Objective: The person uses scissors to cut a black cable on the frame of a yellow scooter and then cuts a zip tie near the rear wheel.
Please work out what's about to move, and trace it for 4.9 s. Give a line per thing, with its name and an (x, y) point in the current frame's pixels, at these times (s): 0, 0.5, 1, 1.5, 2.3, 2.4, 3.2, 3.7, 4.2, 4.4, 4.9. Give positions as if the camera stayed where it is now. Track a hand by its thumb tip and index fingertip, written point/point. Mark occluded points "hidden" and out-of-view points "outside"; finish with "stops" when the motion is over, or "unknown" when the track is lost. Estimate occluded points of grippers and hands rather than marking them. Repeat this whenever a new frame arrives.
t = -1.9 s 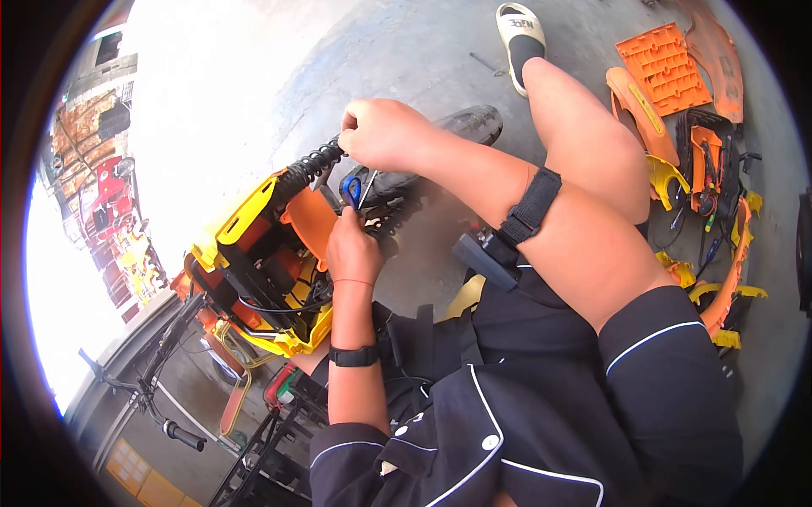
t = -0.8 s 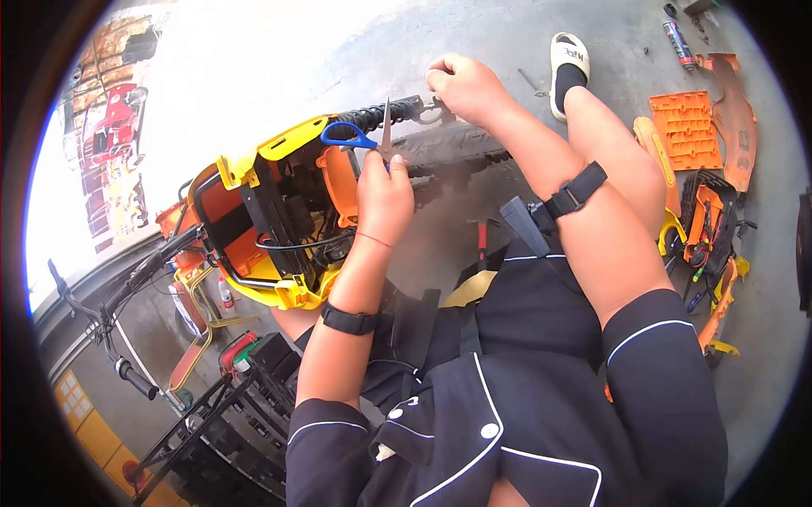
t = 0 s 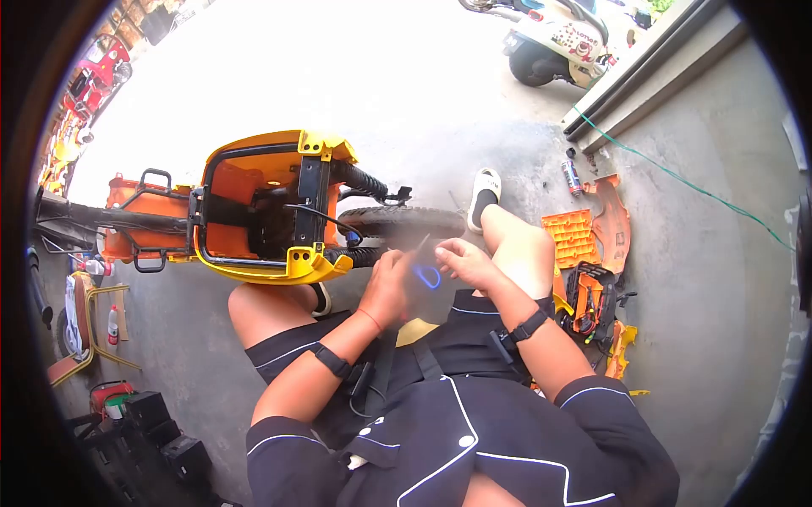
blue-handled scissors: (421, 266) (420, 270) (405, 266) (399, 245) (401, 226) (406, 226) (460, 213) (453, 208) (446, 202) (449, 200) (455, 208)
left hand: (409, 282)/(412, 253) (408, 275)/(405, 241) (398, 266)/(393, 236) (400, 259)/(389, 230) (396, 240)/(394, 224) (399, 241)/(399, 227) (414, 301)/(413, 290) (415, 298)/(414, 290) (417, 302)/(414, 293) (415, 305)/(413, 297) (408, 306)/(406, 298)
right hand: (438, 250)/(435, 251) (428, 286)/(423, 272) (415, 274)/(410, 265) (408, 263)/(411, 238) (431, 224)/(436, 219) (415, 236)/(414, 245) (440, 213)/(437, 223) (436, 209)/(440, 220) (431, 210)/(441, 224) (432, 207)/(437, 220) (440, 209)/(433, 218)

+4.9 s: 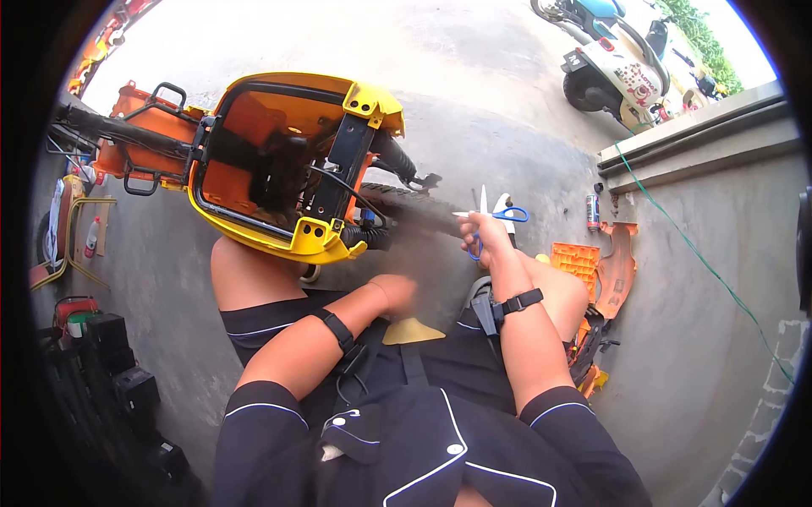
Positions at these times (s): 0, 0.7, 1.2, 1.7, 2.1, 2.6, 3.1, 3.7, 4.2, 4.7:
blue-handled scissors: (487, 217) (487, 220) (484, 222) (481, 226) (483, 234) (486, 228) (481, 231) (493, 219) stops
right hand: (471, 214)/(461, 220) (475, 211)/(462, 221) (473, 212)/(460, 221) (473, 215)/(460, 227) (472, 221)/(456, 237) (472, 218)/(470, 231) (471, 219)/(465, 231) (476, 212)/(472, 225) (472, 211)/(464, 226) (474, 212)/(462, 224)

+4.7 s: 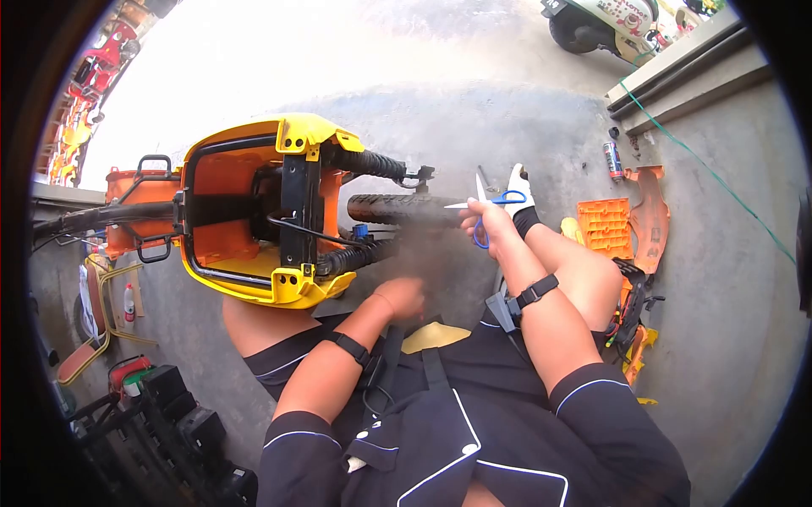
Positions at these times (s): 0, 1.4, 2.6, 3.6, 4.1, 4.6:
blue-handled scissors: (486, 204) (487, 204) (499, 147) (534, 173) (477, 177) (460, 175)
left hand: (421, 301)/(421, 289) (367, 313)/(397, 288) (271, 263)/(274, 256) (254, 261)/(259, 248) (258, 259)/(259, 242) (254, 248)/(255, 234)
right hand: (470, 201)/(461, 216) (472, 201)/(459, 214) (472, 147)/(474, 171) (516, 175)/(520, 183) (466, 178)/(463, 172) (450, 172)/(462, 195)

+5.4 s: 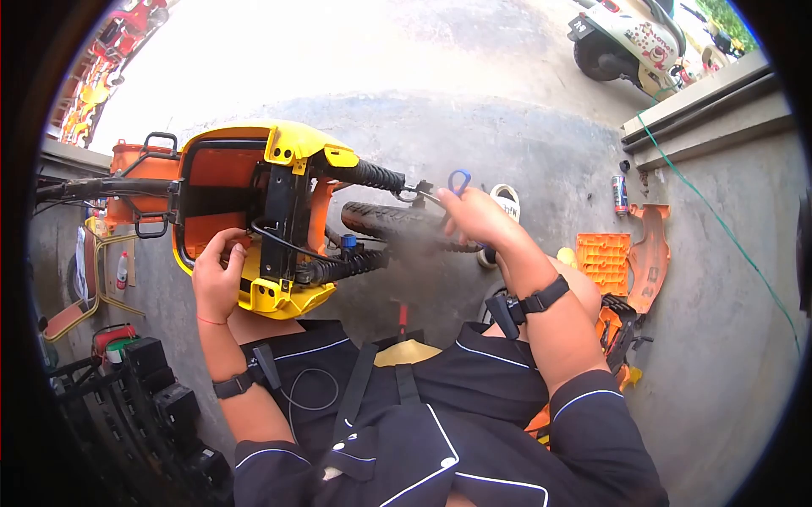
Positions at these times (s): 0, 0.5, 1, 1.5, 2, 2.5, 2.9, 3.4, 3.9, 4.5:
blue-handled scissors: (452, 196) (459, 199) (466, 204) (468, 198) (437, 208) (455, 186) (450, 191) (450, 192) (454, 186) (463, 177)
right hand: (442, 194)/(450, 219) (448, 198)/(457, 232) (454, 199)/(455, 216) (463, 182)/(462, 199) (434, 209)/(448, 212) (445, 182)/(452, 197) (442, 197)/(452, 204) (443, 193)/(454, 210) (449, 186)/(459, 192) (462, 185)/(470, 185)

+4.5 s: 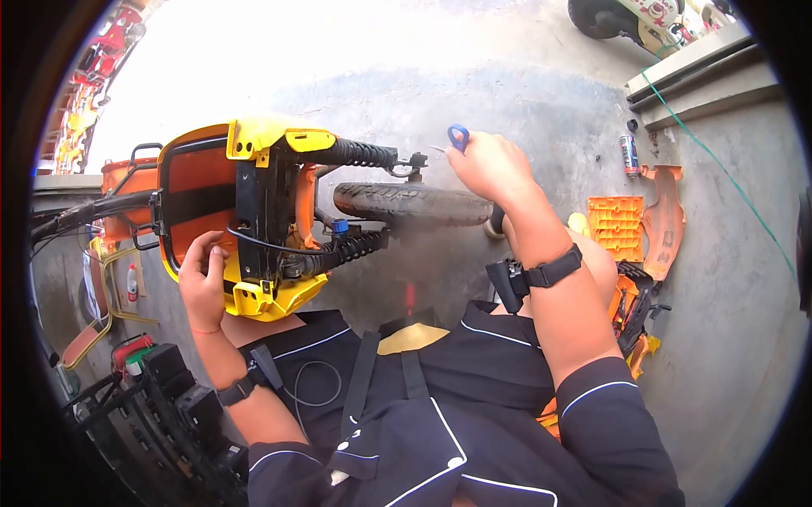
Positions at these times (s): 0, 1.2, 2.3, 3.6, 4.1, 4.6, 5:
blue-handled scissors: (453, 146) (429, 151) (423, 156) (420, 157) (416, 158) (426, 160) (445, 170)
right hand: (451, 155)/(462, 153) (425, 159)/(436, 160) (417, 162)/(432, 164) (414, 166)/(425, 166) (415, 167)/(429, 172) (420, 175)/(433, 179) (443, 182)/(451, 184)

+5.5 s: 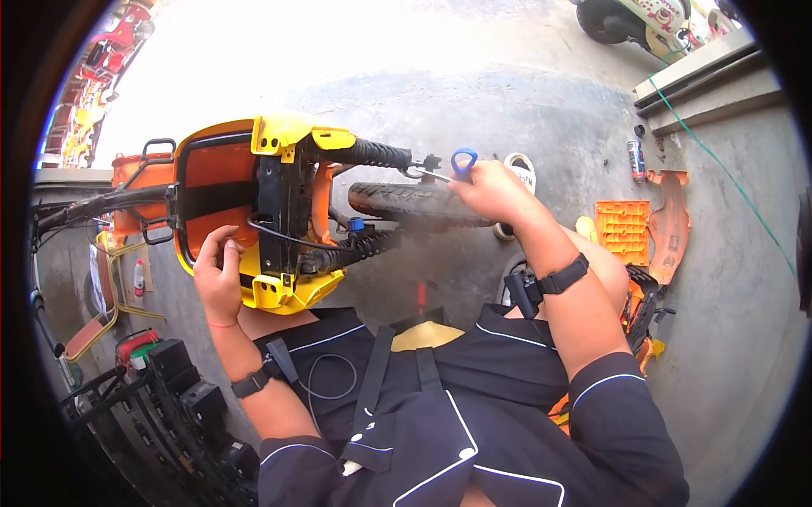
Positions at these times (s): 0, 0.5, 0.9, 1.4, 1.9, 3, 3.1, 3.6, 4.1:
blue-handled scissors: (455, 174) (463, 189) (463, 190) (473, 195) (450, 186) hidden hidden hidden hidden
right hand: (454, 186)/(459, 183) (460, 201)/(464, 194) (460, 200)/(468, 196) (468, 204)/(465, 196) (492, 193)/(504, 152) (477, 208)/(487, 204) (469, 207)/(477, 201) (452, 222)/(455, 208) (447, 209)/(450, 213)

